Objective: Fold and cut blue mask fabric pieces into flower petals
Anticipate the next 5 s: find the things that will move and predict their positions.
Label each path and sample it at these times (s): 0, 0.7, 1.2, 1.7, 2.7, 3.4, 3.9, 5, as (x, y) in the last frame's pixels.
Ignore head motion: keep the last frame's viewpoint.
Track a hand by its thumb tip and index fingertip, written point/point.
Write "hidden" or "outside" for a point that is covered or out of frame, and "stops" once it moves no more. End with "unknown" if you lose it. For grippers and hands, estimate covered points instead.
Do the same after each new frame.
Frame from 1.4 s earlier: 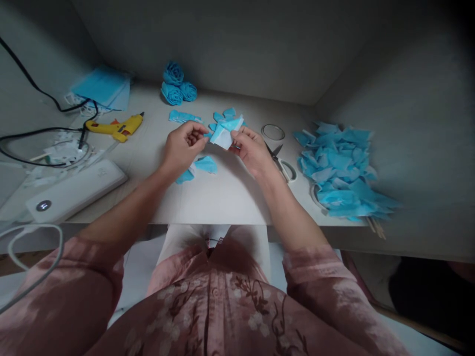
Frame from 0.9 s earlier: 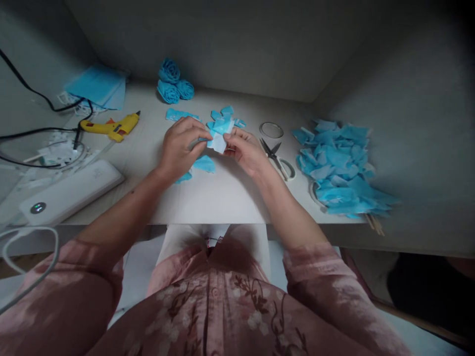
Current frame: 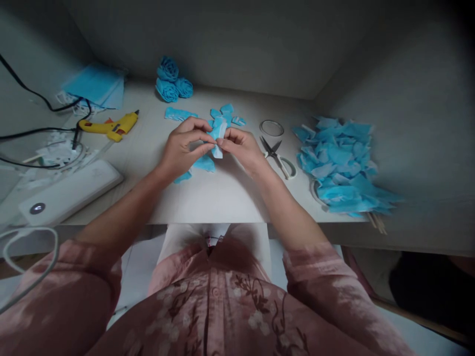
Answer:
folded blue mask fabric petal: (217, 135) (213, 138) (216, 134) (216, 135) (204, 130) (208, 129) (209, 132) (213, 134)
left hand: (213, 145)/(215, 144) (213, 146)/(213, 129) (211, 135)/(208, 118) (205, 138)/(203, 143) (203, 130)/(195, 139) (205, 136)/(201, 141) (206, 138)/(203, 143) (210, 142)/(206, 145)
right hand: (211, 139)/(224, 146) (210, 138)/(224, 148) (214, 135)/(223, 144) (212, 136)/(226, 146) (215, 139)/(212, 120) (211, 141)/(212, 142) (211, 137)/(217, 140) (211, 137)/(211, 124)

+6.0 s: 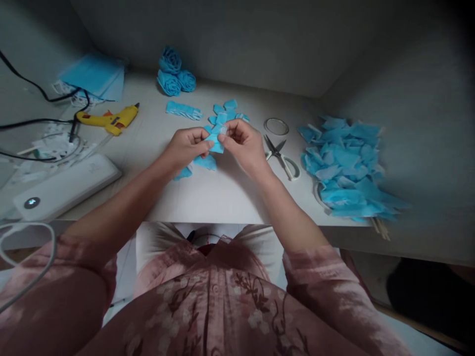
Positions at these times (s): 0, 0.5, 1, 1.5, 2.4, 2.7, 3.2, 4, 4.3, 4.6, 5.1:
folded blue mask fabric petal: (215, 140) (213, 139) (213, 138) (211, 137) (206, 134) (209, 131) (214, 131) (213, 137) (214, 137) (215, 135) (210, 135)
left hand: (214, 146)/(208, 148) (215, 141)/(207, 144) (214, 140)/(205, 144) (213, 135)/(204, 141) (212, 137)/(206, 138) (214, 136)/(206, 136) (216, 140)/(210, 140) (210, 138)/(207, 138) (210, 136)/(207, 138) (211, 131)/(211, 136) (209, 141)/(205, 142)
right hand: (213, 134)/(219, 134) (219, 136)/(212, 136) (224, 141)/(211, 135) (225, 143)/(208, 135) (219, 140)/(208, 132) (224, 127)/(218, 114) (213, 136)/(210, 118) (211, 141)/(209, 120) (213, 142)/(210, 121) (216, 138)/(212, 118) (214, 142)/(211, 120)

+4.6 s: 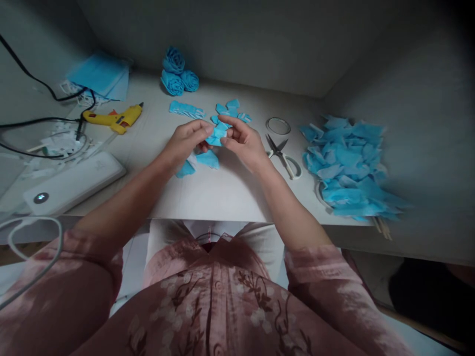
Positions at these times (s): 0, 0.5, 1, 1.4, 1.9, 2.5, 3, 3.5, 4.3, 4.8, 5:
folded blue mask fabric petal: (217, 133) (213, 133) (215, 128) (213, 131) (224, 172) (222, 176) stops
thin white tape roll: (278, 126) (278, 126) (278, 126) (278, 126) (277, 126) (279, 117) (234, 144) (224, 158) (231, 157) stops
left hand: (214, 129)/(213, 135) (212, 140)/(208, 140) (215, 126)/(207, 135) (215, 129)/(207, 139) (225, 157)/(219, 169) (225, 148)/(222, 151) (225, 145)/(226, 151) (226, 148)/(227, 155) (224, 160)/(241, 151) (216, 139)/(224, 142) (221, 146)/(228, 147)
right hand: (218, 137)/(215, 117) (217, 140)/(214, 119) (307, 103)/(305, 96) (305, 136)/(301, 130) (280, 134)/(274, 129) (277, 122)/(277, 127) (244, 127)/(243, 132) (236, 142)/(232, 139) (245, 144)/(243, 148) (268, 136)/(262, 141) (267, 153)/(260, 148)

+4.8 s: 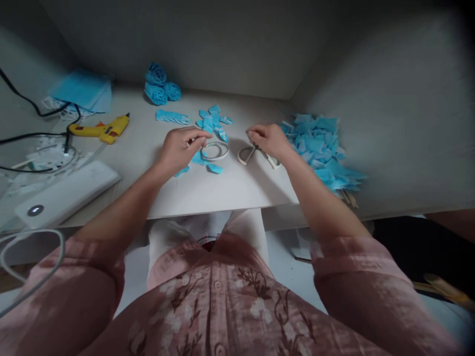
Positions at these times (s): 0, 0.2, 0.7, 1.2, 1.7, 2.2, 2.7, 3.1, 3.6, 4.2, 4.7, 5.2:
thin white tape roll: (215, 150) (217, 152) (220, 137) (218, 145) (217, 133) (202, 121) (201, 120) (204, 124) (209, 128) (203, 119) (210, 127) (211, 130)
white-handled scissors: (256, 148) (256, 148) (256, 148) (256, 148) (256, 148) (256, 145) (257, 115) (224, 125) (226, 112) (223, 89) (217, 111) (214, 121)
left hand: (205, 138)/(212, 141) (210, 145)/(216, 145) (199, 148)/(207, 128) (208, 140)/(215, 140) (209, 135)/(207, 143) (192, 112)/(198, 127) (185, 104)/(200, 129) (194, 115)/(202, 133) (208, 130)/(209, 144) (200, 126)/(204, 134) (202, 133)/(201, 141) (208, 134)/(202, 143)
right hand: (249, 133)/(245, 138) (250, 148)/(244, 145) (228, 146)/(229, 147) (229, 140)/(232, 143) (253, 137)/(246, 133) (244, 152)/(258, 141) (261, 137)/(248, 134) (237, 144)/(213, 161) (234, 134)/(207, 153) (230, 123)/(209, 142) (228, 137)/(205, 152) (230, 145)/(202, 158)

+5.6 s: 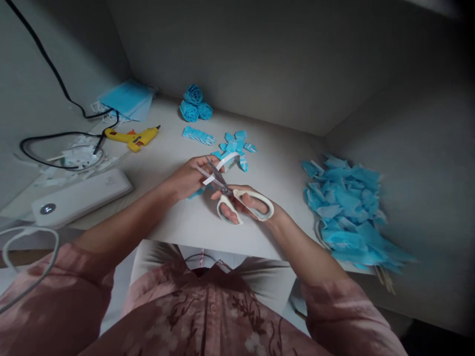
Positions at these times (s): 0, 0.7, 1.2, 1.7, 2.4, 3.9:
thin white tape roll: (229, 163) (223, 164) (215, 160) (210, 150) (226, 162) (231, 164)
white-handled scissors: (227, 191) (225, 195) (237, 192) (243, 182) (240, 183) (282, 156)
left hand: (226, 173)/(221, 173) (226, 166)/(224, 175) (222, 150)/(222, 164) (210, 154)/(219, 148) (219, 172)/(221, 171) (227, 173)/(230, 171)
right hand: (246, 193)/(213, 200) (243, 202)/(215, 205) (256, 201)/(218, 197) (258, 181)/(228, 188) (254, 180)/(225, 191) (282, 169)/(259, 150)

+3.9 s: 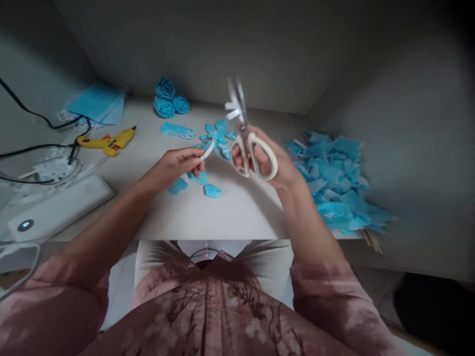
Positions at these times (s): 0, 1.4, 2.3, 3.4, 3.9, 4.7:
folded blue mask fabric petal: (212, 191) (212, 191) (217, 178) (205, 148) (207, 152) (212, 159)
thin white tape roll: (206, 152) (228, 172) stops
white-handled scissors: (244, 133) (247, 179) (242, 173) stops
left hand: (206, 163)/(210, 161) (215, 183)/(225, 174) (203, 156)/(208, 156) (205, 147)/(203, 154) (209, 153)/(206, 159) (212, 157)/(209, 162)
right hand: (253, 149)/(233, 135) (253, 180)/(252, 186) (222, 179)/(222, 183) (243, 167)/(241, 168) (249, 162)/(247, 164) (226, 164)/(222, 170)

